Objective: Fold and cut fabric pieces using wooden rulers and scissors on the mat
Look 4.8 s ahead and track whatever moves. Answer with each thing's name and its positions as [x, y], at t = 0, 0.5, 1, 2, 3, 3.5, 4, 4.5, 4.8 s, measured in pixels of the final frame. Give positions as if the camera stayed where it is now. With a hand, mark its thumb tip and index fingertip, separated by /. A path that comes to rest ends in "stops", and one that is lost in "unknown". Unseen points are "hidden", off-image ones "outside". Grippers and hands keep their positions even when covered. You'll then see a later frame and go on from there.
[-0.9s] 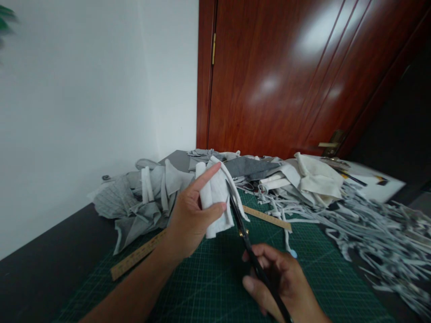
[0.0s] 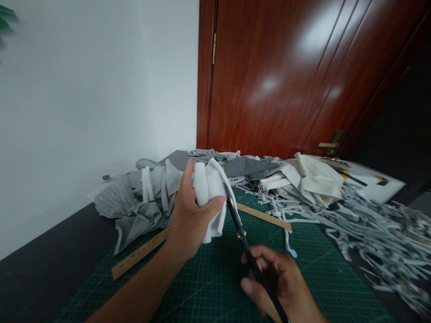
white fabric piece: [211, 196] [210, 199] [210, 202] [212, 204] [215, 213] [216, 218] [213, 217] [216, 214] [216, 212]
left hand: [227, 196]/[194, 160] [220, 190]/[195, 166] [221, 191]/[195, 166] [222, 191]/[199, 171] [226, 193]/[204, 173] [228, 195]/[204, 172] [225, 193]/[201, 171] stops
right hand: [238, 282]/[239, 274] [238, 283]/[240, 275] [238, 289]/[239, 268] [236, 282]/[238, 272] [239, 282]/[239, 275] [236, 301]/[240, 277] stops

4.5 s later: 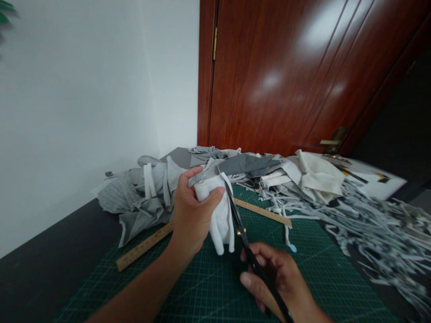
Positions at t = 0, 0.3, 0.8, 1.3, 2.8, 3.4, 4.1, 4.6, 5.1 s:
black scissors: [244, 240] [243, 240] [243, 241] [246, 241] [276, 218] [277, 218] [272, 220] [269, 221] [261, 225]
white fabric piece: [218, 209] [217, 208] [218, 212] [220, 217] [238, 229] [236, 228] [228, 225] [226, 227] [223, 228]
left hand: [226, 188]/[203, 169] [226, 190]/[204, 168] [226, 193]/[208, 171] [231, 198]/[212, 173] [244, 222]/[237, 201] [243, 221]/[235, 204] [232, 202]/[224, 200] [234, 204]/[228, 197] [232, 196]/[224, 199]
right hand: [236, 289]/[239, 270] [234, 291]/[239, 270] [235, 291]/[240, 270] [233, 280]/[239, 264] [255, 240]/[263, 227] [257, 240]/[264, 227] [253, 243]/[261, 230] [251, 245]/[258, 233] [243, 254]/[252, 240]

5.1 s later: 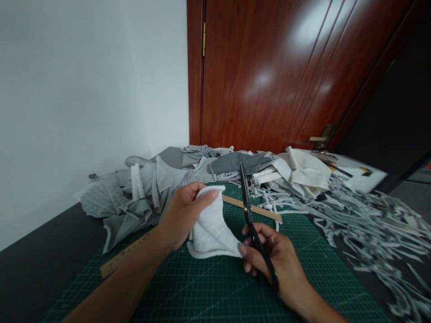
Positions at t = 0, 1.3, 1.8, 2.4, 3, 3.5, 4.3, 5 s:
black scissors: [250, 223] [241, 228] [244, 228] stops
white fabric piece: [211, 228] [208, 161] [215, 169] [213, 171] [213, 171] [213, 172] [214, 173] [218, 176]
left hand: [220, 195]/[212, 199] [208, 128]/[199, 127] [215, 139]/[210, 140] [215, 142]/[211, 141] [215, 142]/[211, 142] [215, 142]/[211, 143] [217, 144]/[213, 143] [224, 146]/[218, 147]
right hand: [231, 254]/[242, 239] [254, 282]/[230, 244] [263, 268]/[237, 245] [250, 276]/[236, 243] [239, 273]/[237, 250] [240, 278]/[238, 248] [239, 276]/[238, 251] [237, 271]/[239, 251]

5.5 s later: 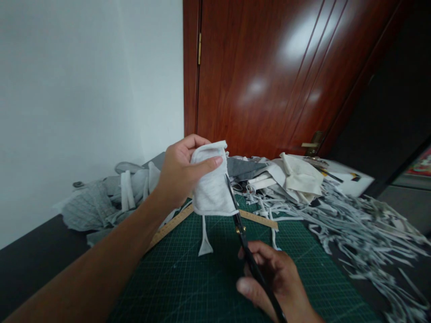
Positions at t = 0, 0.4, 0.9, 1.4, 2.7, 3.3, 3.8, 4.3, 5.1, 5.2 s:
white fabric piece: [213, 183] [213, 185] [216, 185] [217, 186] [217, 189] [216, 187] [214, 188] [216, 190] stops
left hand: [226, 162]/[214, 152] [228, 167]/[216, 147] [231, 167]/[221, 149] [233, 165]/[223, 151] [232, 173]/[222, 154] [234, 171]/[223, 153] [233, 172]/[222, 153] [230, 178]/[222, 156] [232, 182]/[225, 157] [233, 184]/[225, 158]
right hand: [235, 289]/[237, 266] [234, 288]/[236, 261] [234, 291]/[237, 255] [228, 288]/[234, 254] [243, 285]/[237, 257] [234, 293]/[239, 254] [233, 294]/[237, 254] [242, 286]/[238, 255] [237, 279]/[238, 262] [236, 279]/[239, 262]

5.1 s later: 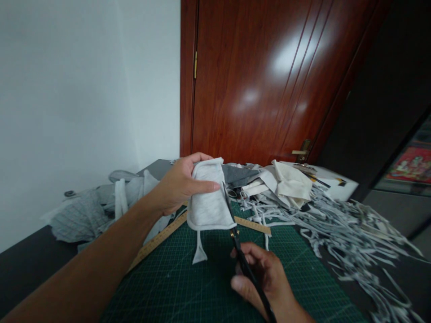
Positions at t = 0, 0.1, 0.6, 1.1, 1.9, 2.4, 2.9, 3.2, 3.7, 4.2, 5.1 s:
white fabric piece: [209, 198] [209, 198] [207, 198] [209, 203] [211, 205] [213, 205] [213, 210] [213, 209] [215, 208] [214, 210] [213, 212]
left hand: [224, 189]/[217, 166] [225, 191]/[218, 167] [223, 189]/[216, 166] [225, 194]/[220, 169] [226, 191]/[220, 169] [228, 187]/[221, 169] [229, 193]/[221, 169] [229, 190]/[222, 171] [227, 176]/[220, 181] unknown
right hand: [229, 284]/[231, 268] [228, 284]/[232, 268] [226, 284]/[228, 266] [226, 287]/[229, 264] [225, 283]/[228, 262] [224, 276]/[229, 261] [225, 279]/[229, 260] [226, 275]/[230, 261] [226, 273]/[230, 261] [226, 274]/[231, 262] [226, 279]/[229, 262]

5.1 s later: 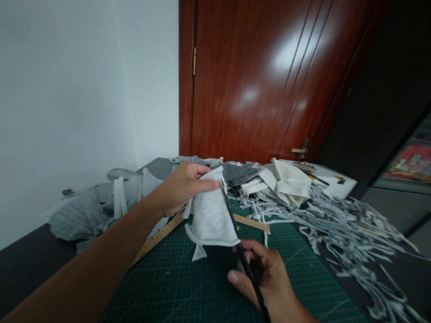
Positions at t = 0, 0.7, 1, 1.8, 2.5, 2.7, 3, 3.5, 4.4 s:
left hand: [225, 188]/[220, 187] [219, 184]/[215, 182] [220, 187]/[215, 185] [224, 189]/[219, 189] [224, 186]/[218, 185] [223, 181]/[216, 182] [223, 180]/[216, 183] [224, 182]/[218, 185] [222, 177]/[212, 187]

